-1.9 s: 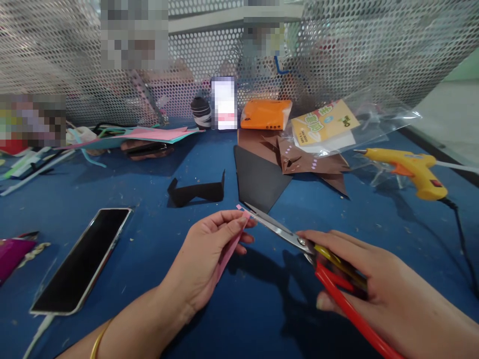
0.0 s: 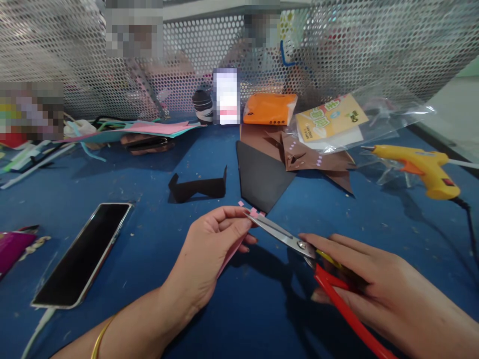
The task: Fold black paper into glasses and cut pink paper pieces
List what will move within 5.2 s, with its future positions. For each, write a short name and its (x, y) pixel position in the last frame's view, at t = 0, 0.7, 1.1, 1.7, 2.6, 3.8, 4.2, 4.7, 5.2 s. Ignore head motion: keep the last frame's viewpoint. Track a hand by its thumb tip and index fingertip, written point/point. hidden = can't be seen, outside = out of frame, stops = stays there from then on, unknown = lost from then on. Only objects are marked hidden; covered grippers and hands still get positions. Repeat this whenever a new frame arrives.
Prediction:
red and yellow handled scissors: (317, 259) (317, 258) (318, 260) (317, 259) (315, 261) (325, 253) (320, 255) (318, 258) (316, 259)

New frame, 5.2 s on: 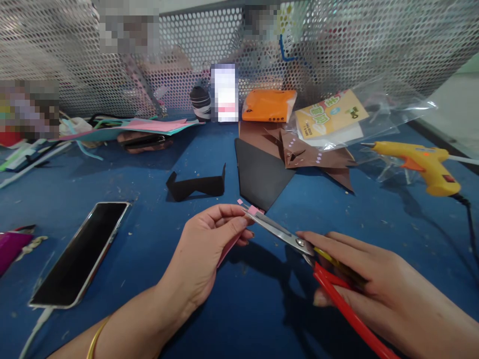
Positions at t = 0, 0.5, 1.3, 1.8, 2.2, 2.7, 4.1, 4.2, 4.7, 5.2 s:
red and yellow handled scissors: (315, 257) (316, 258) (316, 258) (315, 258) (315, 258) (315, 257) (321, 250) (321, 250) (330, 246) (330, 244)
long pink paper strip: (230, 245) (231, 246) (232, 245) (232, 245) (232, 245) (232, 245) (228, 242) (228, 240) (218, 226) (221, 228)
left hand: (255, 217)/(249, 215) (254, 215)/(249, 213) (257, 216)/(250, 214) (257, 216)/(250, 214) (258, 216)/(252, 215) (257, 216)/(252, 215) (252, 209)/(247, 205) (251, 208)/(245, 205) (235, 197)/(229, 192) (238, 199)/(231, 195)
right hand: (309, 278)/(287, 242) (311, 281)/(289, 245) (309, 280)/(288, 246) (312, 275)/(288, 245) (311, 275)/(289, 248) (308, 276)/(289, 248) (309, 282)/(299, 236) (309, 283)/(298, 237) (314, 271)/(308, 226) (312, 271)/(310, 228)

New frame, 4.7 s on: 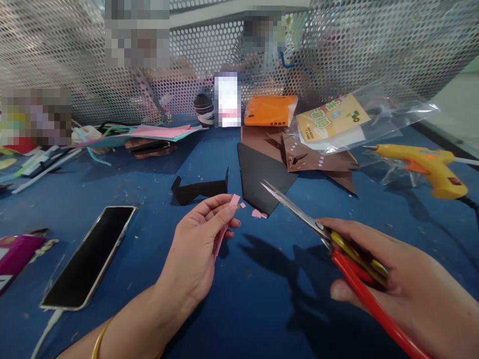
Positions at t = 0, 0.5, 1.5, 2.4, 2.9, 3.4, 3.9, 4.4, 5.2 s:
red and yellow handled scissors: (335, 249) (335, 247) (328, 253) (319, 260) (320, 261) (320, 261) (321, 262) (321, 260) (324, 210)
long pink paper strip: (223, 229) (225, 231) (228, 234) (237, 248) (237, 248) (236, 247) (236, 247) (235, 246) (228, 245)
left hand: (239, 200)/(233, 196) (242, 203)/(235, 198) (246, 205)/(238, 200) (260, 219)/(256, 215) (259, 219)/(255, 214) (259, 218)/(254, 214) (260, 219)/(254, 214) (255, 215)/(251, 211) (240, 208)/(250, 207)
right hand: (319, 275)/(312, 230) (316, 275)/(314, 231) (318, 283)/(307, 245) (312, 285)/(289, 248) (314, 286)/(290, 249) (315, 284)/(291, 247) (315, 282)/(292, 249) (313, 278)/(297, 252) (315, 221)/(322, 201)

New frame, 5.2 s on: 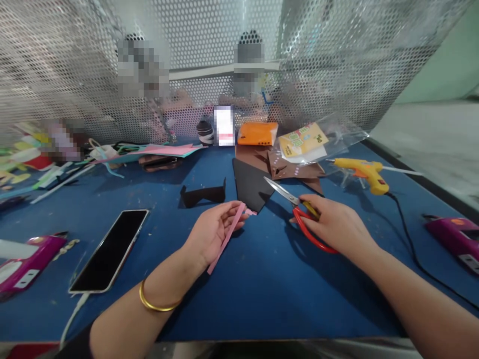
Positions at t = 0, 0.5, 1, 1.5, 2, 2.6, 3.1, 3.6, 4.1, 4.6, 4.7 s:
red and yellow handled scissors: (299, 206) (298, 206) (296, 207) (296, 208) (297, 205) (298, 206) (294, 209) (293, 211) (292, 211) (287, 235) (285, 240)
long pink paper strip: (227, 237) (219, 232) (241, 242) (244, 233) (195, 154) (192, 173) stops
left hand: (236, 206)/(243, 204) (233, 197)/(230, 195) (241, 208)/(239, 201) (234, 198)/(230, 191) (199, 132)/(206, 130) (219, 194)/(223, 195) (236, 206)/(235, 210) (237, 206)/(239, 207) (238, 206)/(238, 206) stops
right hand: (293, 215)/(298, 200) (292, 214)/(298, 199) (292, 217)/(294, 202) (290, 218)/(294, 203) (291, 215)/(295, 201) (294, 213)/(298, 198) (292, 216)/(293, 203) (290, 220)/(291, 205) (290, 221)/(290, 206) (284, 250)/(277, 226) (283, 257)/(275, 231)

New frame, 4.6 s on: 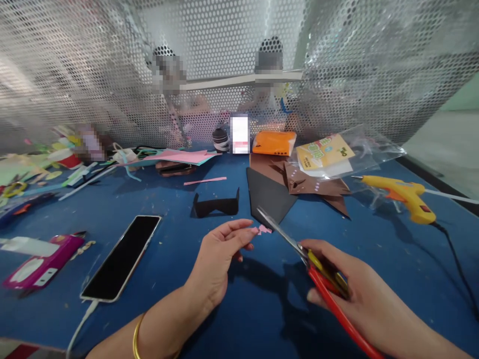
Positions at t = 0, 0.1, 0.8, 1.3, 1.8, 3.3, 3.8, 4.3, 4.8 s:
red and yellow handled scissors: (310, 263) (307, 268) (302, 268) (302, 268) (302, 268) (299, 249) (302, 245) (299, 249) (316, 270)
tiny pink paper square: (256, 230) (255, 230) (252, 228) (254, 234) (255, 237) (283, 266) (286, 268) (285, 264) (258, 235)
left hand: (259, 231)/(252, 224) (257, 229)/(250, 222) (254, 229)/(249, 225) (258, 234)/(254, 232) (264, 238)/(259, 237) (283, 268)/(281, 259) (286, 265)/(291, 278) (286, 266)/(285, 275) (260, 234)/(261, 238)
right hand: (306, 281)/(297, 250) (305, 288)/(295, 255) (311, 280)/(293, 249) (310, 278)/(293, 248) (310, 277)/(293, 250) (285, 263)/(283, 244) (286, 268)/(284, 242) (285, 269)/(286, 243) (311, 294)/(295, 246)

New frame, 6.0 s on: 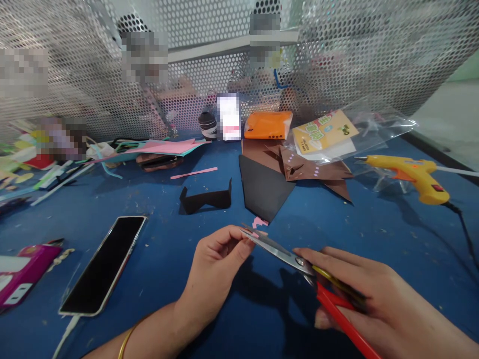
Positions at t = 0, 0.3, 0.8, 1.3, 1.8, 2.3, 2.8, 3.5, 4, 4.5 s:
red and yellow handled scissors: (316, 276) (316, 277) (314, 271) (321, 263) (324, 255) (320, 255) (331, 251) (322, 251) (321, 244) (315, 248)
tiny pink paper square: (252, 235) (253, 235) (253, 237) (257, 240) (256, 245) (255, 251) (254, 255) stops
tiny pink paper square: hidden hidden hidden hidden hidden hidden hidden (257, 223) (240, 201) (240, 200)
left hand: (256, 237)/(257, 246) (255, 236)/(258, 243) (255, 237)/(257, 244) (256, 235)/(262, 244) (255, 255)/(254, 271) (255, 245)/(252, 256) (252, 224)/(253, 226) (254, 225)/(253, 228) (246, 222)/(247, 226) (237, 199)/(239, 201)
right hand: (308, 303)/(282, 258) (307, 304)/(283, 261) (305, 295)/(287, 252) (309, 283)/(297, 245) (309, 272)/(304, 240) (314, 275)/(301, 243) (316, 266)/(312, 235) (311, 271)/(303, 237) (311, 262)/(306, 232) (309, 266)/(301, 238)

